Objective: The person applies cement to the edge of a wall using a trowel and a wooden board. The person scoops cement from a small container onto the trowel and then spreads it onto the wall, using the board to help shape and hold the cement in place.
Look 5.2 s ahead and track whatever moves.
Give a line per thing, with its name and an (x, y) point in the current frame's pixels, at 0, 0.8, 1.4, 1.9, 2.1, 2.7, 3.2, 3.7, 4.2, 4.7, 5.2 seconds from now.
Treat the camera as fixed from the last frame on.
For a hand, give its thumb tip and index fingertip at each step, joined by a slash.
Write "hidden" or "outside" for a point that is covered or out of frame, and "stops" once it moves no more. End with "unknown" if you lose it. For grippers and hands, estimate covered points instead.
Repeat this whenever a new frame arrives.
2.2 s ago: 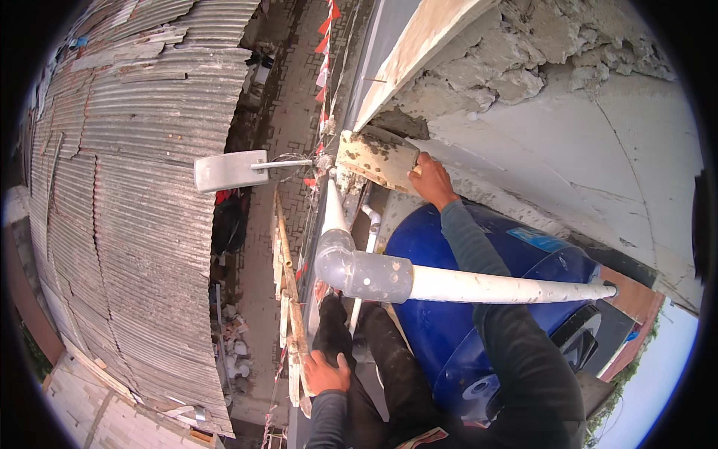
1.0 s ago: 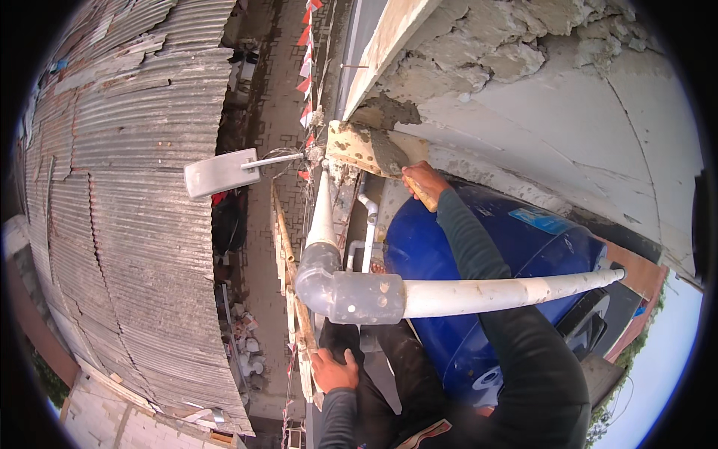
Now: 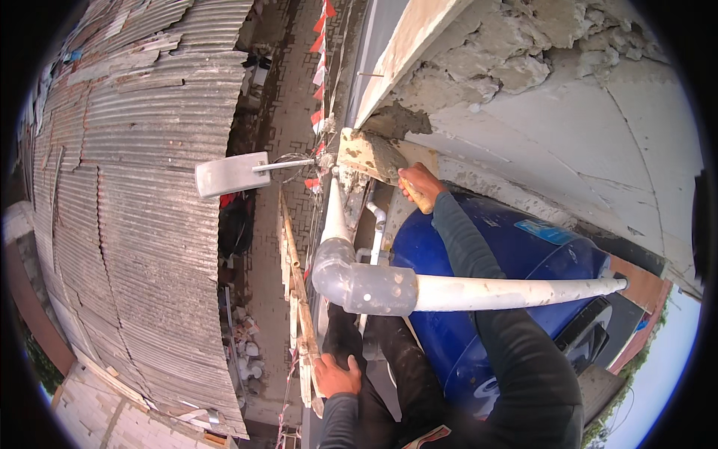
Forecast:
pointed trowel with wooden handle: (396, 172) (379, 164) (407, 213) (501, 418) (582, 448) (592, 430) (564, 423) (411, 275) (406, 249) (399, 238) (401, 242)
left hand: (351, 359)/(333, 361) (352, 360)/(333, 363) (347, 342)/(326, 342) (311, 326)/(292, 322) (282, 323)/(264, 316) (336, 322)/(320, 311) (309, 342)/(296, 337) (369, 315)/(358, 304) (388, 232)/(373, 215) (386, 235)/(379, 213) (390, 249)/(400, 227)
right hand: (398, 169)/(401, 182) (384, 161)/(388, 172) (423, 224)/(417, 232) (512, 440)/(497, 435) outside (573, 440)/(576, 440) outside (406, 281)/(405, 289) (401, 255)/(401, 263) stops

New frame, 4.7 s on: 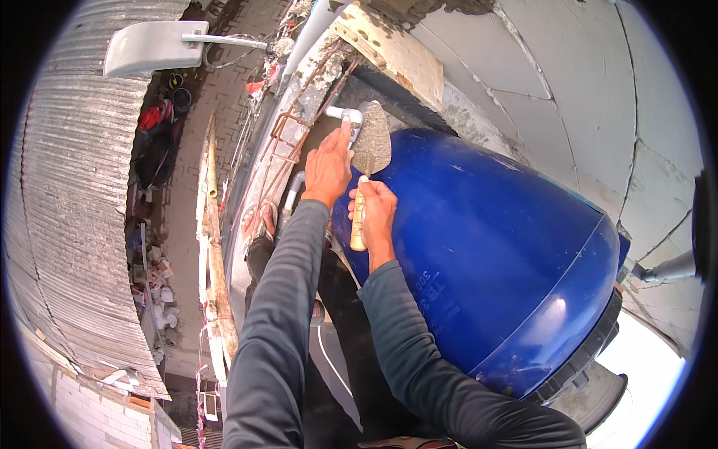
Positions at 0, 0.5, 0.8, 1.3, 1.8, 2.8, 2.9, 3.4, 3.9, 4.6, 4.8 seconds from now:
pointed trowel with wooden handle: (368, 161) (369, 167) (375, 181) (298, 252) (316, 243) (291, 144) (286, 140) (307, 126) (295, 119) (314, 109) (303, 107)
left hand: (347, 153)/(345, 120) (352, 173)/(377, 141) (338, 189)/(351, 146) (247, 254)/(287, 213) (234, 265)/(224, 218) (334, 282)/(314, 247) (333, 281)/(314, 246) (339, 281)/(321, 245) stops
right hand: (363, 177)/(357, 185) (367, 182)/(361, 189) (377, 200)/(367, 205) (331, 277)/(319, 288) (323, 272)/(315, 276) (296, 154)/(291, 158) (288, 157)/(286, 162) (303, 139)/(296, 147) (289, 135)/(288, 139) (309, 114)/(305, 124) (304, 112)/(299, 121)

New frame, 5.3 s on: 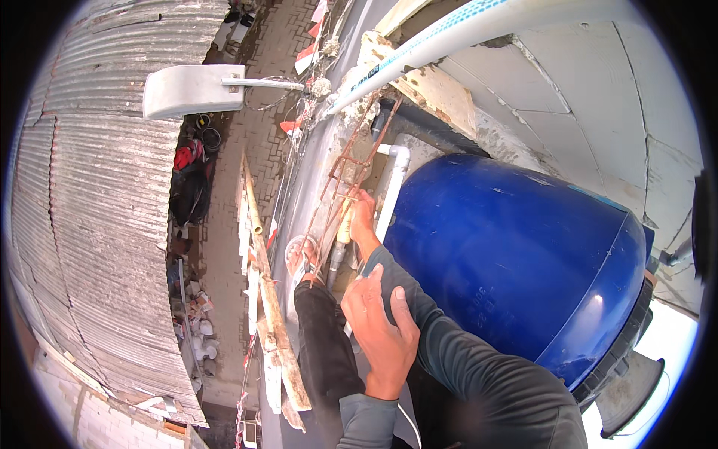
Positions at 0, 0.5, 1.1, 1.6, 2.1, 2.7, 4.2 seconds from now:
pointed trowel with wooden handle: (352, 182) (352, 225) (349, 241) (401, 291) hidden (621, 404) (627, 422)
left hand: (397, 290)/(378, 268) (377, 284)/(358, 263) (393, 287)/(374, 266) (299, 336)/(310, 304) (411, 427)/(406, 396) (633, 413)/(648, 374) (636, 374)/(643, 328)
right hand: (354, 186)/(349, 192) (347, 242)/(340, 248) (348, 261)/(341, 263) (399, 329)/(384, 327) unknown

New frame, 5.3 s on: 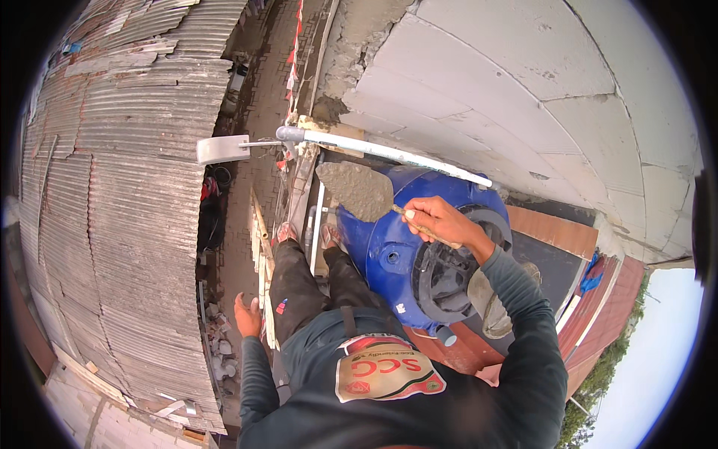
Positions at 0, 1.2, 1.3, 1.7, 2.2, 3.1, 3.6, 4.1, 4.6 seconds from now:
pointed trowel with wooden handle: (376, 201) (360, 133) (357, 138) (354, 115) (351, 124) (574, 296) (493, 315) (513, 327) (564, 282)
left hand: (256, 300)/(241, 292) (314, 267)/(288, 255) (320, 275)/(294, 256) (319, 274)/(295, 256) (320, 271)/(296, 255) (263, 225)/(245, 215) (277, 197)/(264, 179) (270, 211)/(256, 192) (270, 236)/(253, 223)
right hand: (408, 213)/(407, 223) (376, 134)/(384, 144) (375, 140)/(383, 149) (376, 110)/(380, 122) (369, 126)/(375, 135) (577, 332)/(581, 326) (493, 321)/(487, 328) (516, 349)/(506, 353) (578, 305)/(566, 309)

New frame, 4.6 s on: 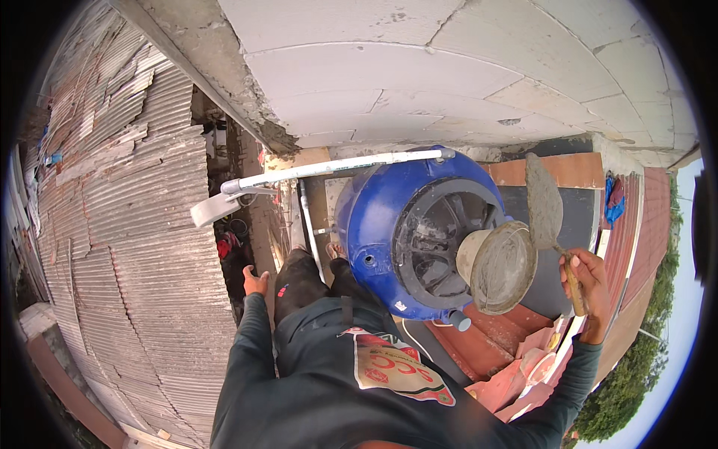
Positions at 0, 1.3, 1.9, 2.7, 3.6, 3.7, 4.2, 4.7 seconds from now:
pointed trowel with wooden handle: (550, 231) (284, 142) (300, 185) (299, 151) (301, 140) (303, 140) (298, 168) (291, 157)
left hand: (267, 273)/(250, 266) (291, 340)/(278, 342) (318, 299)/(294, 295) (312, 292)/(290, 287) stops
right hand: (574, 254)/(563, 263) (306, 137)/(316, 143) (309, 176)/(319, 182) (308, 149)/(315, 155) (317, 141)/(320, 148) (319, 143)/(321, 148) (311, 164)/(319, 168) (304, 146)/(308, 153)

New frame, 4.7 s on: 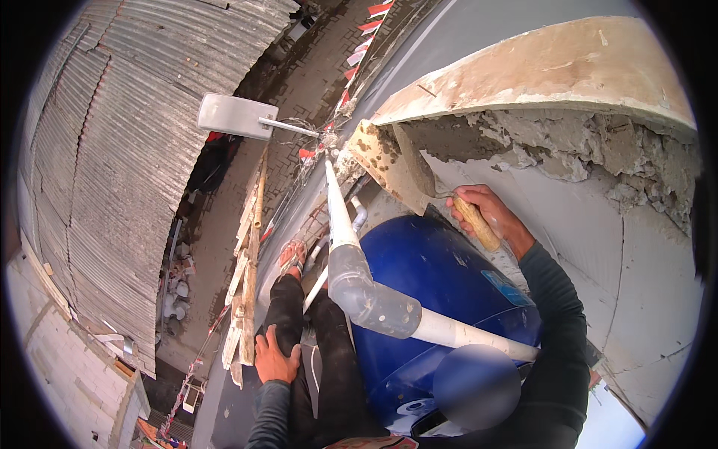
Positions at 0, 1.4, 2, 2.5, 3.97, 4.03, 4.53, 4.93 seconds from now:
pointed trowel with wooden handle: (427, 183) (447, 176) (411, 194) (392, 176) outside outside outside outside
left hand: (298, 349)/(272, 326) (298, 346)/(275, 323) (292, 349)/(273, 327) (298, 341)/(276, 316) (283, 274)/(288, 244) (294, 283)/(300, 253) (259, 279)/(261, 248) (285, 296)/(284, 265)
right hand: (459, 194)/(453, 206) (444, 213)/(453, 204) (418, 206)/(416, 210) (417, 190)/(409, 196) outside outside outside outside

